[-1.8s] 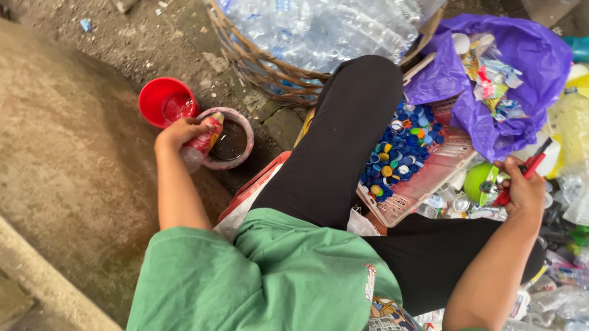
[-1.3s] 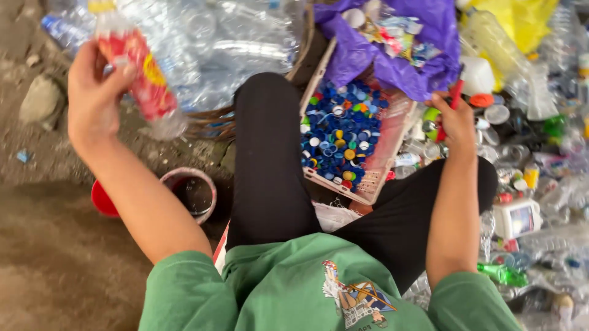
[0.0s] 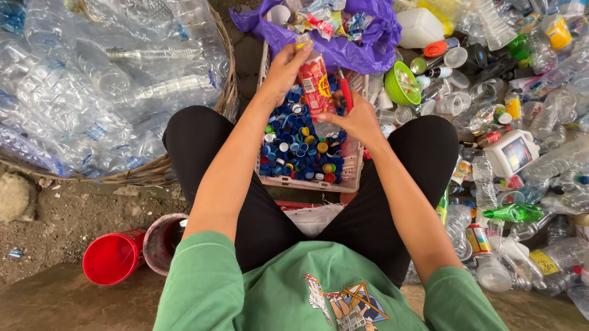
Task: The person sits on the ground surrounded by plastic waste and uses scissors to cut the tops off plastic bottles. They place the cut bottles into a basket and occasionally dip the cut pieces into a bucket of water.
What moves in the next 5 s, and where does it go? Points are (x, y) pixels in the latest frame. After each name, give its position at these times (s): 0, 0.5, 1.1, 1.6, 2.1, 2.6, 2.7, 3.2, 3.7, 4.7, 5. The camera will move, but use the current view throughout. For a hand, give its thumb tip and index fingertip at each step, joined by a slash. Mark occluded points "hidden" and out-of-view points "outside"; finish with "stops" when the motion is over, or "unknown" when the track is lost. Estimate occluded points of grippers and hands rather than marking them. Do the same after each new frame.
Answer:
clear plastic tea bottle: (317, 88) (304, 96) (300, 92) (293, 83) (284, 74) (286, 79) (287, 80) (286, 80) (304, 94) (286, 82) (291, 103)
red Fruit Tea label: (317, 86) (304, 98) (299, 96) (292, 85) (285, 77) (287, 82) (288, 83) (287, 82) (308, 95) (347, 61) (340, 50)
red utility knife: (346, 94) (336, 96) (324, 99) (318, 105) (315, 117) (330, 104) (321, 108) (327, 105) (342, 102) (360, 85) (360, 65)
yellow bottle neck ring: (303, 44) (300, 49) (292, 48) (280, 35) (265, 28) hidden hidden hidden hidden (254, 33) (273, 57)
left hand: (307, 47)/(309, 54) (308, 47)/(308, 49) (300, 45)/(303, 44) (287, 32)/(291, 30) (268, 24)/(274, 31) (272, 31)/(280, 32) (272, 32)/(281, 34) (270, 27)/(279, 37) (297, 42)/(305, 43) (252, 21)/(264, 41) (302, 56)/(271, 62)
right hand: (321, 118)/(336, 99) (327, 106)/(336, 93) (316, 107)/(329, 99) (313, 113)/(323, 100) (313, 127)/(324, 123) (328, 109)/(327, 100) (320, 114)/(319, 98) (326, 111)/(327, 97) (317, 114)/(323, 105) (348, 86)/(351, 89) (346, 68)/(350, 74)

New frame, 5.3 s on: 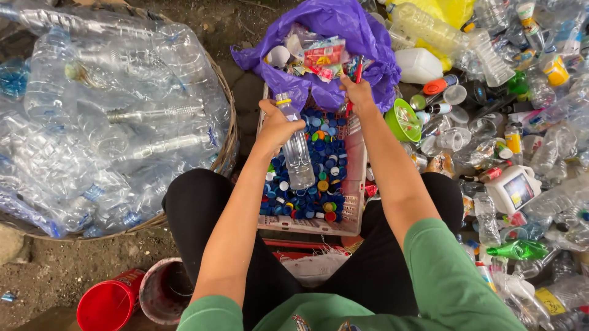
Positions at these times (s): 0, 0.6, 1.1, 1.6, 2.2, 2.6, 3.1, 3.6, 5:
clear plastic tea bottle: (294, 145) (300, 148) (300, 160) (300, 160) (300, 161) (300, 152) (301, 155) (300, 155) (312, 161)
red utility knife: (356, 77) (356, 130) (340, 153) (339, 153) (339, 128) (340, 118) (339, 127) (343, 128) (362, 126)
yellow bottle neck ring: (283, 101) (318, 108) (315, 129) (315, 130) (309, 120) (309, 111) (310, 116) (312, 117) (326, 124)
left hand: (305, 124)/(278, 107) (328, 133)/(318, 113) (322, 152)/(305, 135) (320, 153)/(304, 135) (321, 148)/(302, 131) (319, 137)/(300, 122) (318, 141)/(303, 125) (319, 142)/(303, 126) (335, 152)/(323, 132)
right hand: (343, 75)/(347, 83) (352, 127)/(350, 135) (335, 156)/(342, 151) (335, 155)/(340, 153) (337, 131)/(352, 122) (337, 125)/(354, 115) (338, 133)/(353, 125) (341, 134)/(356, 127) (338, 132)/(342, 121)

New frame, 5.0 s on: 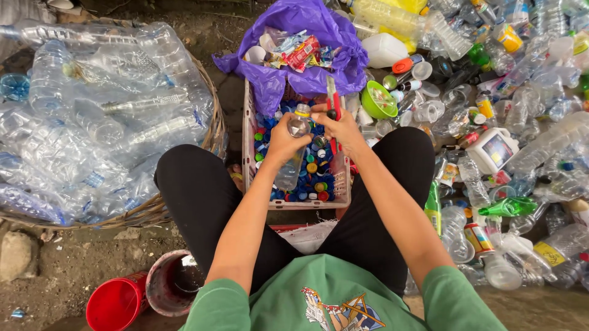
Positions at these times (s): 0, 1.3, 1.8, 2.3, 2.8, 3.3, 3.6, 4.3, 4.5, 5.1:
clear plastic tea bottle: (294, 149) (283, 143) (282, 144) (284, 142) (284, 140) (282, 141) (282, 146) (284, 146) (283, 147) (290, 146)
red utility knife: (335, 110) (315, 125) (316, 125) (316, 126) (316, 125) (316, 126) (312, 128) (315, 116) (317, 124) (310, 129)
yellow bottle neck ring: (302, 113) (289, 109) (290, 111) (292, 113) (292, 113) (291, 115) (289, 115) (290, 111) (290, 114) (297, 125)
left hand: (314, 138)/(301, 121) (299, 130)/(285, 113) (298, 133)/(285, 115) (296, 136)/(286, 117) (295, 136)/(285, 118) (295, 138)/(285, 120) (296, 137)/(283, 118) (298, 134)/(283, 118) (298, 138)/(283, 121) (304, 148)/(291, 130)
right hand: (314, 118)/(316, 109) (308, 125)/(316, 129) (311, 122)/(317, 134) (312, 124)/(319, 134) (311, 124)/(317, 131) (311, 125)/(321, 135) (307, 126)/(319, 129) (310, 120)/(327, 115) (311, 127)/(325, 124) (306, 130)/(318, 128)

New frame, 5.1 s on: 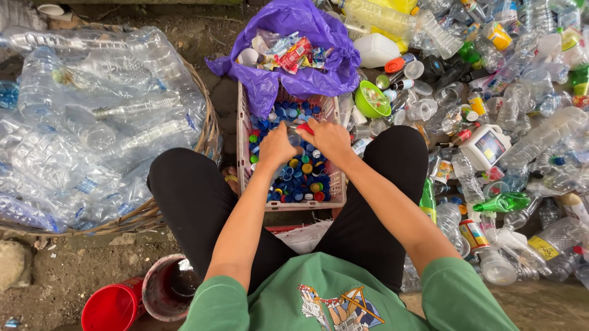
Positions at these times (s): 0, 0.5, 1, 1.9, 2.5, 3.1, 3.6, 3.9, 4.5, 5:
clear plastic tea bottle: (286, 147) (282, 146) (278, 145) (282, 140) (281, 147) (281, 149) (279, 138) (272, 139) (279, 139) (279, 139)
red utility knife: (306, 130) (320, 116) (319, 125) (314, 127) (308, 129) (308, 128) (310, 127) (311, 125) stops
yellow bottle neck ring: (294, 126) (290, 115) (282, 109) (290, 113) (288, 117) (286, 116) (289, 114) stops
left hand: (301, 150)/(287, 132) (296, 138)/(281, 123) (292, 128)/(275, 115) (296, 134)/(282, 117) (294, 139)/(281, 122) (295, 138)/(279, 122) (291, 136)/(279, 117) (296, 133)/(280, 112) (295, 134)/(278, 116) (294, 134)/(278, 117)
right hand: (302, 131)/(314, 128) (303, 124)/(310, 124) (310, 134)/(315, 125) (309, 134)/(316, 130) (309, 134)/(318, 129) (304, 133)/(310, 130) (305, 132)/(311, 132) (305, 131)/(312, 136) (309, 127)/(313, 137) (308, 130)/(313, 141)

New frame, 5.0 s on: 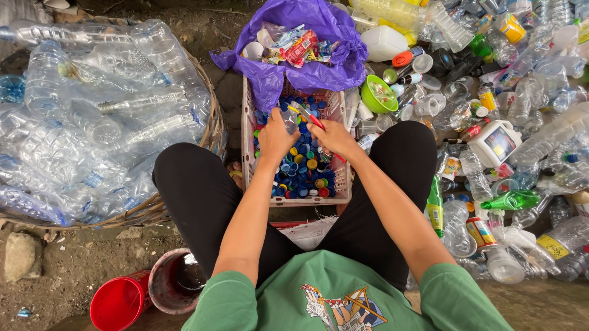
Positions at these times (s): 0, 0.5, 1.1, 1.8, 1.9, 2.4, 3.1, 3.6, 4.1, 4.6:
clear plastic tea bottle: (281, 136) (281, 137) (283, 142) (284, 147) (283, 145) (293, 144) (296, 148) (295, 157) (288, 132) (233, 96)
red utility knife: (318, 122) (315, 124) (313, 121) (384, 93) (431, 73) (331, 104) (333, 110) (337, 107) (339, 101) (352, 100)
yellow bottle neck ring: (294, 109) (293, 110) (292, 112) (296, 118) (291, 115) (306, 110) (308, 110) (318, 112) hidden hidden
left hand: (296, 131)/(280, 114) (294, 133)/(278, 114) (293, 135)/(278, 117) (303, 141)/(283, 125) (304, 137)/(282, 122) (312, 133)/(295, 115) (315, 135)/(305, 121) (312, 139)/(317, 130) (280, 98)/(278, 104) (206, 81)/(198, 77)
right hand: (311, 127)/(315, 139) (307, 126)/(316, 133) (312, 123)/(324, 120) (381, 88)/(388, 93) (415, 75)/(429, 80) (313, 108)/(319, 111) (315, 114)/(315, 105) (319, 118)/(318, 105) (324, 114)/(326, 105) (340, 113)/(339, 109)

